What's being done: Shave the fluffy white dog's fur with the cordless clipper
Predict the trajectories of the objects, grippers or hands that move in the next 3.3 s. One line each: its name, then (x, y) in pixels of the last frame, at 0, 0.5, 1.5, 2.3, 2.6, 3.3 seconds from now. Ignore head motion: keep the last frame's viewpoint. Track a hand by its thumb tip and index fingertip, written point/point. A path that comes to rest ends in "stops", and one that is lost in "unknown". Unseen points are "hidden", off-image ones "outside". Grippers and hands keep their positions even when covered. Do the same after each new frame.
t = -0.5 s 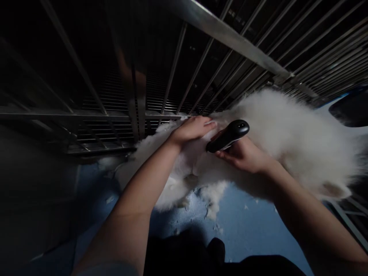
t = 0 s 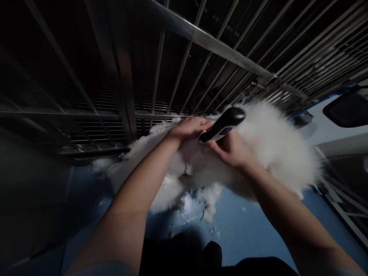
black cordless clipper: (223, 125) (223, 148) (217, 165) (216, 164) (220, 155) (213, 165)
left hand: (213, 125)/(211, 130) (213, 123)/(208, 126) (203, 130)/(201, 124) (205, 137)/(201, 124) (207, 134)/(201, 124) (211, 132)/(203, 126)
right hand: (207, 147)/(210, 137) (204, 156)/(206, 147) (199, 168)/(204, 155) (200, 169)/(206, 155) (202, 165)/(207, 153) (196, 169)/(203, 157)

